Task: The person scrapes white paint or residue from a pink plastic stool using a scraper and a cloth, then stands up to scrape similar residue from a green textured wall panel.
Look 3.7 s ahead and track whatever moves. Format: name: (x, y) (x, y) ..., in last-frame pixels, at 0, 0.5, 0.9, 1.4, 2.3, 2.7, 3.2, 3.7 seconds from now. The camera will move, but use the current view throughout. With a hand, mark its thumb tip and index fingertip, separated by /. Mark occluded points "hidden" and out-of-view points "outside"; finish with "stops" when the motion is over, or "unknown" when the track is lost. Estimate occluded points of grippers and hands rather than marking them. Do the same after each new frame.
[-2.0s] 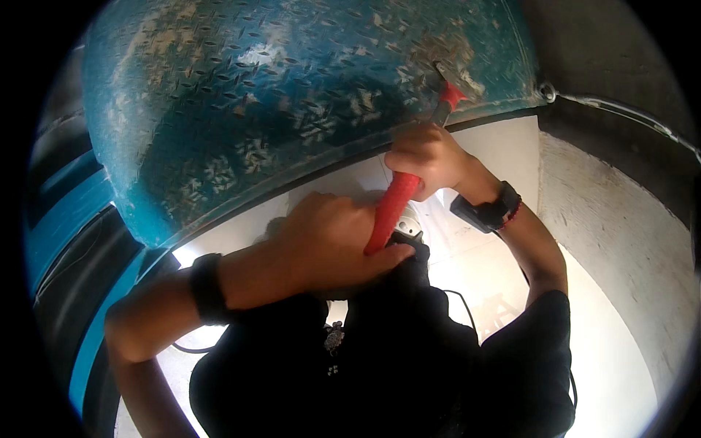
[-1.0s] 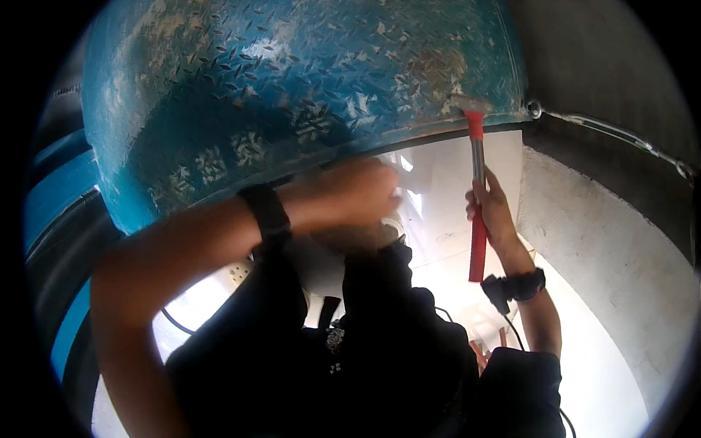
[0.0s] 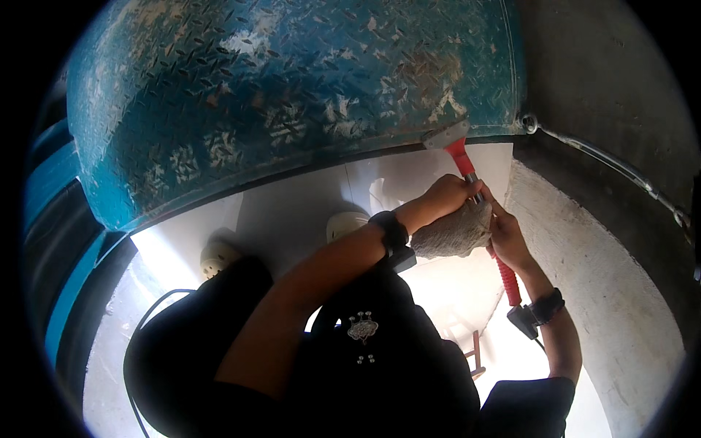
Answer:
red-handled scraper: (484, 214) (501, 211) (503, 205) (498, 177) (496, 179) (499, 175) (507, 171) (504, 176)
grey-brown cloth: (453, 230) (472, 229) (468, 223) (470, 204) (471, 214) (476, 210) (484, 206) (484, 205)
left hand: (481, 184)/(471, 200) (489, 178)/(489, 196) (492, 175)/(485, 192) (490, 151)/(488, 165) (488, 152)/(482, 172) (496, 157)/(483, 172) (503, 155)/(491, 168) (497, 147)/(489, 167)
right hand: (490, 215)/(482, 185) (504, 207)/(493, 182) (501, 203)/(493, 176) (494, 179)/(488, 145) (490, 179)/(487, 143) (497, 173)/(491, 146) (509, 168)/(498, 145) (499, 178)/(494, 147)

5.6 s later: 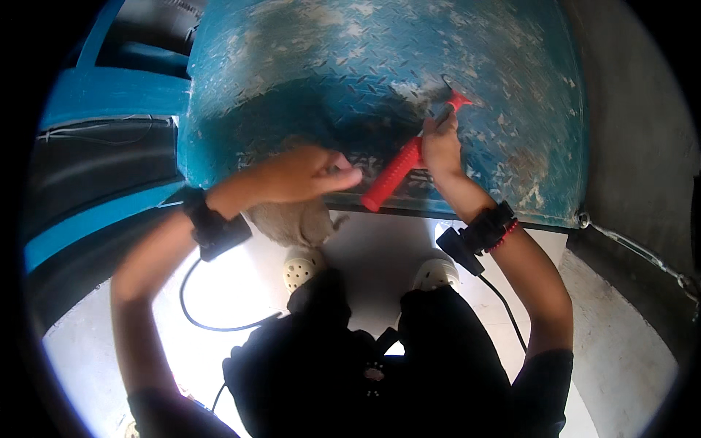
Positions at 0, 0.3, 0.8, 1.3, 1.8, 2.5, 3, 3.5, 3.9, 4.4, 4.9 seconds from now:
red-handled scraper: (416, 150) (373, 155) (346, 175) (335, 149) (328, 144) (328, 140) (337, 146) (342, 140) (341, 134) (345, 147) (366, 121)
grey-brown cloth: (291, 217) (308, 235) (265, 252) (249, 229) (243, 212) (249, 207) (255, 215) (261, 211) (263, 209) (277, 233) (296, 191)
left hand: (362, 179)/(346, 180) (350, 207)/(340, 206) (302, 230)/(291, 235) (296, 190)/(289, 196) (291, 181)/(284, 189) (286, 172)/(281, 180) (294, 178)/(281, 188) (297, 173)/(286, 183) (302, 168)/(292, 179) (308, 185)/(296, 193) (334, 149)/(324, 163)
right hand: (428, 119)/(457, 110) (382, 130)/(419, 111) (346, 190)/(337, 176) (333, 163)/(331, 150) (331, 158)/(330, 146) (328, 151)/(327, 140) (332, 163)/(332, 145) (336, 160)/(335, 142) (335, 158)/(340, 140) (342, 160)/(339, 145) (365, 138)/(361, 123)

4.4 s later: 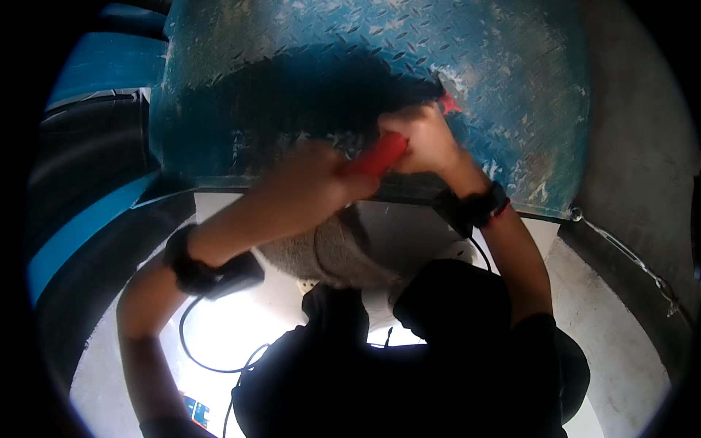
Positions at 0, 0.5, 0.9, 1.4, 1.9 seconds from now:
red-handled scraper: (401, 140) (422, 111) (411, 129) (415, 130) (414, 116)
grey-brown cloth: (324, 247) (342, 191) (317, 225) (339, 234) (335, 190)
left hand: (369, 189)/(341, 194) (401, 146)/(375, 157) (379, 177)/(354, 179) (393, 172)/(365, 176) (385, 142)/(366, 154)
right hand: (383, 151)/(384, 133) (406, 126)/(404, 108) (393, 148)/(395, 129) (398, 143)/(400, 125) (405, 127)/(404, 113)

